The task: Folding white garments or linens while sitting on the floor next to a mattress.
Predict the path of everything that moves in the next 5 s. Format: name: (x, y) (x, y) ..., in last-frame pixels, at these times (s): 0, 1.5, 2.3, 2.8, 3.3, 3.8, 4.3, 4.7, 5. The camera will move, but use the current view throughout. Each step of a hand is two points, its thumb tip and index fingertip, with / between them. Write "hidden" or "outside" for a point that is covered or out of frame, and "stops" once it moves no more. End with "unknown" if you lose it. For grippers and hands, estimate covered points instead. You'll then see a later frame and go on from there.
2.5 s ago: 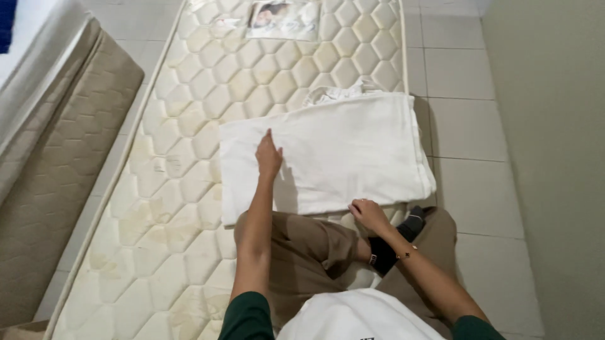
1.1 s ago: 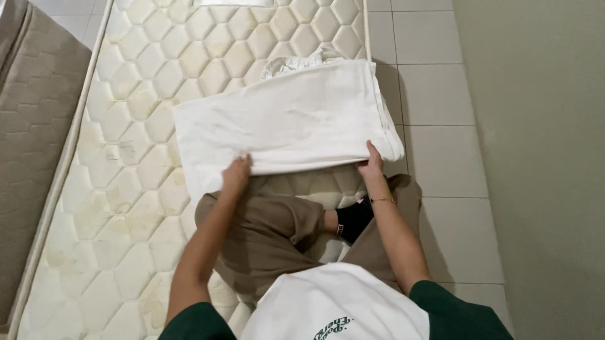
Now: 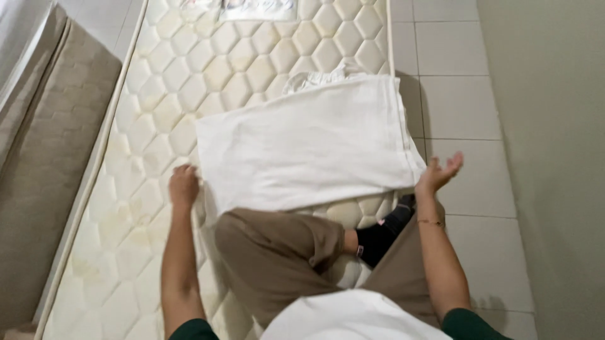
white fitted sheet: (308, 146) (306, 150) (295, 151) (305, 149) (303, 152) (306, 153) (306, 154) (305, 155) (301, 161)
left hand: (194, 176)/(196, 168) (252, 132)/(252, 127) (202, 175)/(202, 178) (239, 148)/(236, 148) (266, 130)/(270, 115) (236, 149)/(235, 139) (234, 150)/(231, 143) (260, 123)/(256, 117) (300, 102)/(302, 90)
right hand: (438, 159)/(467, 156) (358, 106)/(353, 104) (374, 124)/(370, 121) (366, 144)/(363, 117) (365, 142)/(353, 125) (369, 142)/(356, 125) (366, 144)/(354, 127) (361, 144)/(353, 128) (357, 142)/(352, 127)

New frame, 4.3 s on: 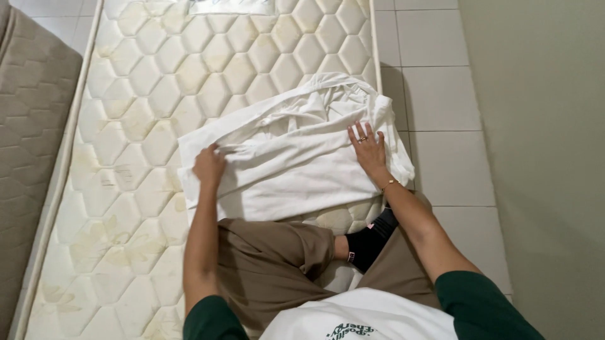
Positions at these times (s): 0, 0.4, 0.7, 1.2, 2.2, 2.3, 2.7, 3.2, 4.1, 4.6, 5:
white fitted sheet: (299, 155) (297, 155) (293, 161) (291, 158) (291, 156) (290, 158) (290, 156) (293, 177) (284, 175) (290, 167) (287, 177)
left hand: (220, 155)/(217, 147) (248, 125)/(244, 119) (291, 100)/(292, 87) (313, 93)/(310, 91) (292, 94)/(294, 87) (280, 105)/(282, 96) (217, 148)/(210, 141) (266, 186)/(254, 159) (144, 163)/(147, 151) (281, 156)/(283, 140) (262, 146)/(251, 129)
right hand: (363, 144)/(350, 126) (357, 144)/(348, 127) (353, 142)/(347, 126) (352, 142)/(345, 125) (353, 141)/(345, 124) (353, 141)/(345, 124) (358, 134)/(347, 120) (369, 101)/(363, 98) (371, 96)/(368, 95) (298, 137)/(294, 121) (300, 131)/(298, 116)

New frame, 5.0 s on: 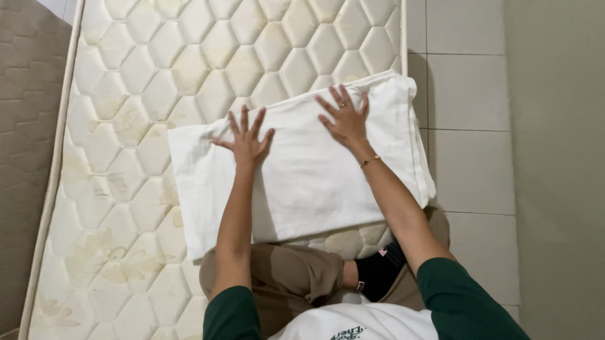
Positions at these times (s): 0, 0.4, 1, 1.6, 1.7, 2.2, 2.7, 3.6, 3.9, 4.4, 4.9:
white fitted sheet: (301, 166) (304, 160) (292, 146) (296, 150) (295, 150) (292, 170) (292, 174) (294, 178) (293, 177) (294, 184) (298, 191)
left hand: (273, 130)/(261, 109) (211, 129)/(196, 113) (219, 145)/(203, 130) (282, 147)/(273, 127) (290, 162)/(282, 141) (293, 174)/(276, 150) (292, 165)/(268, 139) (290, 156)/(256, 120) (287, 150)/(254, 118) (286, 152)/(253, 119) (246, 157)/(235, 139)
right hand: (318, 115)/(316, 97) (340, 87)/(340, 72) (351, 117)/(357, 96) (333, 160)/(336, 138) (333, 166)/(335, 144) (324, 174)/(330, 144) (325, 159)/(330, 134) (325, 146)/(329, 121) (324, 139)/(328, 115) (326, 132)/(329, 109) (344, 150)/(346, 127)

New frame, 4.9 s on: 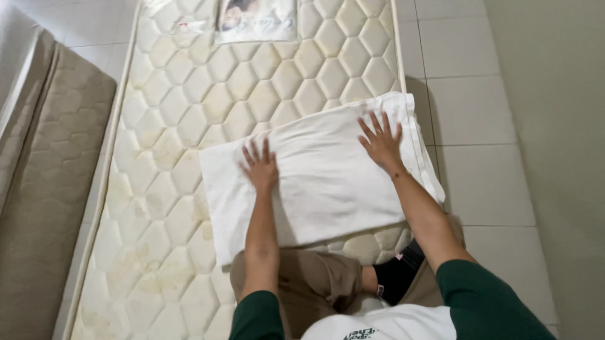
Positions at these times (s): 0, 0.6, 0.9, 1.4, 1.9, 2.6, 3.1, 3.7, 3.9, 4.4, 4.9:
white fitted sheet: (320, 179) (313, 158) (310, 154) (316, 154) (310, 154) (352, 149) (378, 155) (391, 203) (388, 137) (330, 146) (330, 146)
left hand: (273, 153)/(264, 137) (274, 194)/(247, 180) (276, 187)/(251, 170) (352, 204)/(335, 175) (350, 213)/(352, 184) (330, 202)/(354, 185) (290, 204)/(293, 198) (185, 211)/(196, 188) (130, 155)/(146, 136) (211, 236)/(214, 237) (304, 207)/(303, 191)
right hand: (359, 138)/(359, 118) (376, 182)/(381, 161) (369, 185)/(385, 162) (389, 198)/(386, 198) (418, 175)/(407, 166) (481, 173)/(465, 162) (520, 188)/(501, 174) outside outside (455, 188)/(449, 182) (400, 195)/(388, 194)

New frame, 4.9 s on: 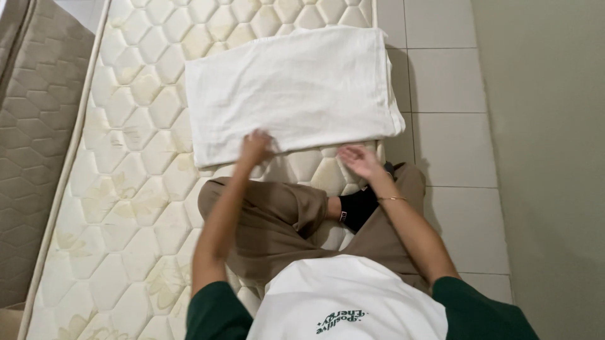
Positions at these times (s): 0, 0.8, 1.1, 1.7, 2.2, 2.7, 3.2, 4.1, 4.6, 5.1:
white fitted sheet: (293, 94) (302, 100) (329, 99) (324, 97) (311, 89) (280, 107) (277, 114) (263, 113) (259, 103) (256, 99)
left hand: (270, 153)/(270, 139) (297, 150)/(301, 130) (296, 148)/(303, 126) (296, 149)/(301, 126) (315, 143)/(305, 129) (237, 113)/(244, 120) (258, 104)/(255, 93) (218, 137)/(207, 120) (259, 140)/(258, 125) (255, 146)/(276, 128)
right hand: (355, 146)/(346, 147) (394, 121)/(395, 121) (429, 130)/(422, 132) (426, 126)/(417, 127) (349, 56)/(350, 54) (291, 167)/(269, 156) (291, 169)/(280, 153) (327, 153)/(314, 139) (327, 149)/(317, 134) (314, 138)/(311, 131)

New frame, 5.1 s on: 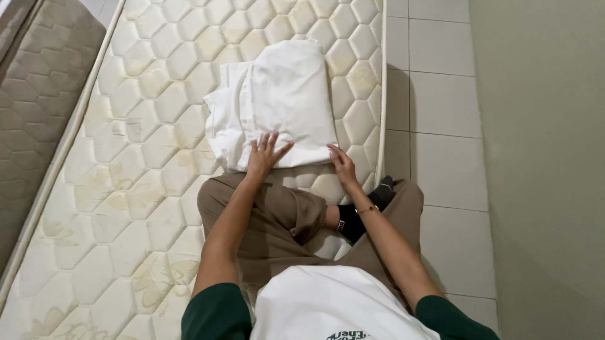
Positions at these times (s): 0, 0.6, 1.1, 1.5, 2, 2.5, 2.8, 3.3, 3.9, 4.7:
white fitted sheet: (276, 108) (292, 116) (298, 114) (320, 113) (339, 75) (302, 119) (304, 116) (310, 122) (305, 118) (302, 121)
left hand: (270, 154)/(293, 138) (260, 155)/(286, 141) (259, 157)/(286, 137) (283, 131)/(294, 112) (258, 47)/(292, 31) (263, 123)/(258, 113) (291, 142)/(287, 123) stops
right hand: (331, 152)/(328, 145) (326, 181)/(325, 172) (334, 146)/(351, 127) (369, 134)/(362, 125) (408, 118)/(382, 101) (329, 153)/(324, 150) (367, 134)/(382, 123) (404, 139)/(401, 141) (362, 147)/(366, 143) (338, 114)/(344, 102)

